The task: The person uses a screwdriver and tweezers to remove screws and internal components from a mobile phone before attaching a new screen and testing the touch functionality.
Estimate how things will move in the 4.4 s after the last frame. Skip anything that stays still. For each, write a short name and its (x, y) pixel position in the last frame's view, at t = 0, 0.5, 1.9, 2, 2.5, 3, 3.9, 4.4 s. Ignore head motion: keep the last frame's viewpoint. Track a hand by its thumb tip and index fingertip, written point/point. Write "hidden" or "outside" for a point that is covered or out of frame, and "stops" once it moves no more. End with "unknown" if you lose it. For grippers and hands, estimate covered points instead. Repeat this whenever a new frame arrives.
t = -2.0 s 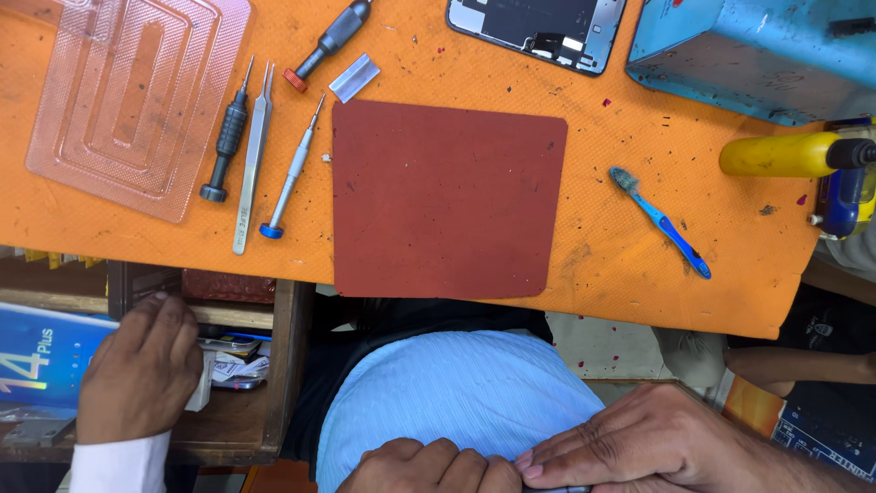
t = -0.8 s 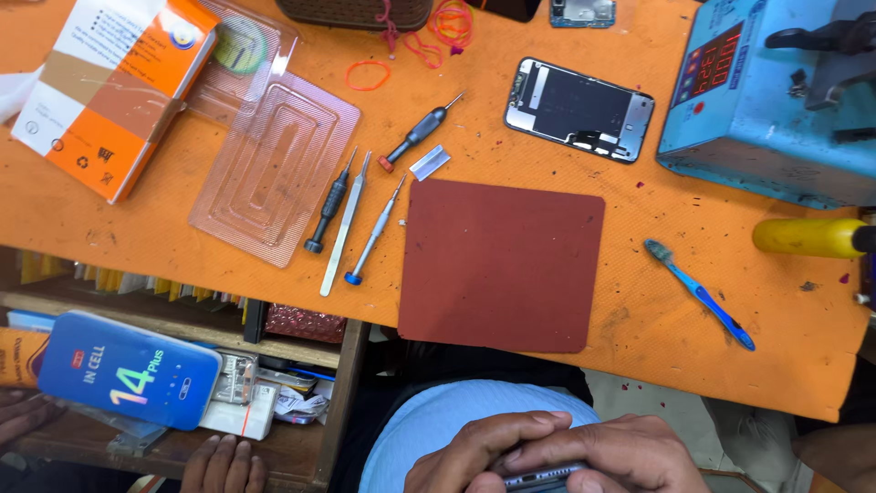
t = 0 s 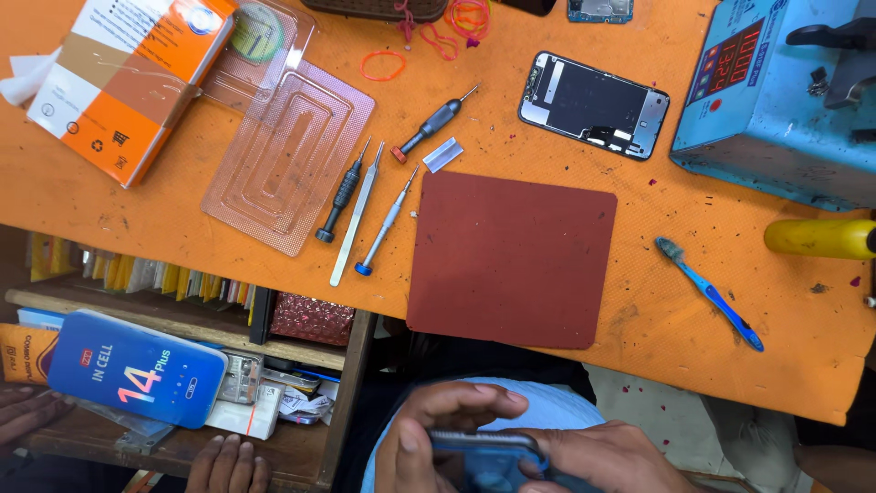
smartphone with blue-edged screen: (486, 463) (466, 425) (530, 208) (521, 218) (448, 260) (440, 257) (466, 282) (467, 282)
left hand: (396, 417)/(480, 397) (377, 364)/(458, 340) (311, 394)/(294, 387) (291, 356)/(282, 347) (259, 434)/(250, 409) outside/(242, 474) outside/(241, 489) (243, 415)/(255, 377)
right hand: (531, 488)/(511, 449) (515, 463)/(491, 397) (564, 210)/(537, 179) (550, 215)/(526, 187) (477, 254)/(444, 219) (469, 252)/(433, 217) (495, 275)/(456, 239) (498, 277)/(465, 228)

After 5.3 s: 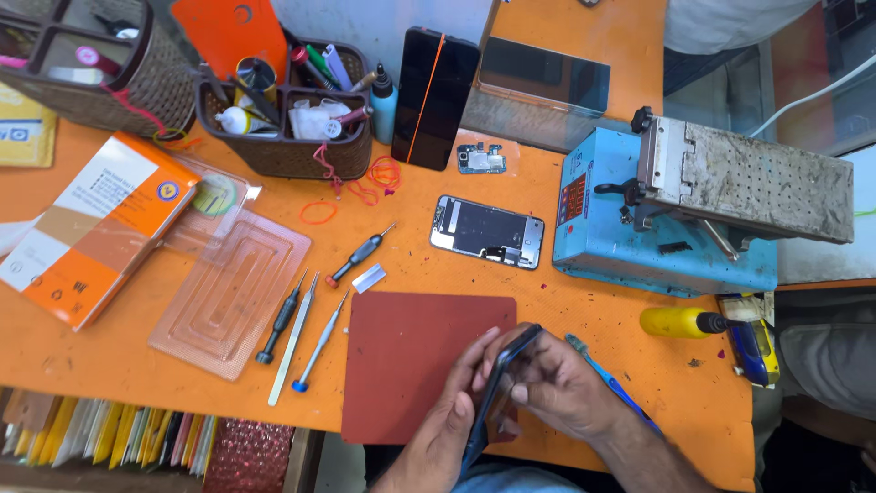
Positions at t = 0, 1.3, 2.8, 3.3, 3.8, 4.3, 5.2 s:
smartphone with blue-edged screen: (498, 390) (488, 343) (441, 351) (487, 358) (490, 348) (493, 347) (508, 384)
left hand: (454, 390)/(485, 332) (481, 365)/(490, 324) (406, 366)/(422, 353) (511, 404)/(477, 316) (536, 389)/(465, 288) (540, 383)/(462, 289) (527, 422)/(509, 332)
right hand: (523, 388)/(503, 359) (500, 349)/(507, 309) (509, 344)/(503, 326) (516, 343)/(504, 313) (522, 335)/(505, 315) (528, 339)/(520, 311) (515, 399)/(522, 344)

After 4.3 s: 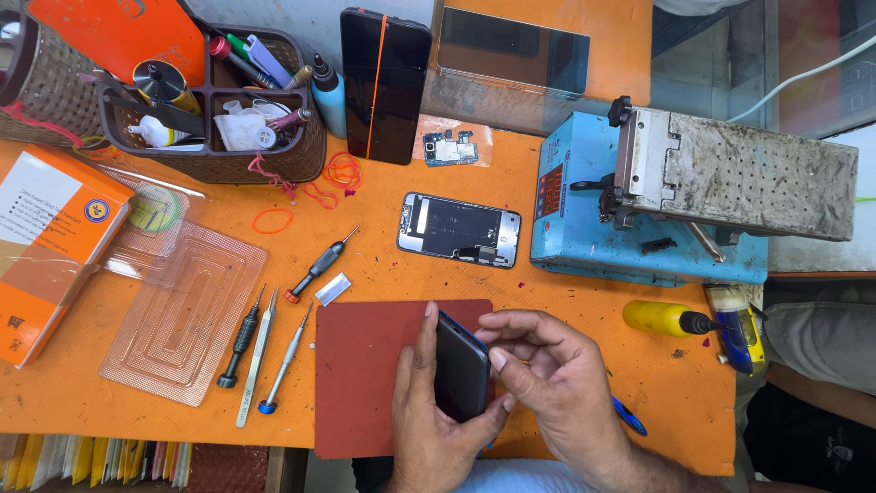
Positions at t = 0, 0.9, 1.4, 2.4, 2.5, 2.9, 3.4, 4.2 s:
smartphone with blue-edged screen: (461, 367) (475, 414) (476, 408) (455, 397) (457, 396) (462, 397) (473, 393) (474, 392)
small silver razor blade: (333, 289) (333, 289) (333, 289) (333, 289) (338, 274) hidden hidden (459, 383)
left hand: (513, 402)/(426, 304) (494, 458)/(480, 344) (495, 452)/(481, 353) (321, 295)/(308, 271) (327, 288)/(315, 269) (342, 279)/(336, 273) (440, 389)/(433, 371) (445, 393)/(443, 376)
right hand: (498, 358)/(489, 325) (480, 436)/(486, 377) (479, 428)/(490, 375) (496, 413)/(463, 330) (495, 411)/(465, 331) (499, 409)/(486, 338) (499, 414)/(486, 343) (501, 418)/(488, 345)

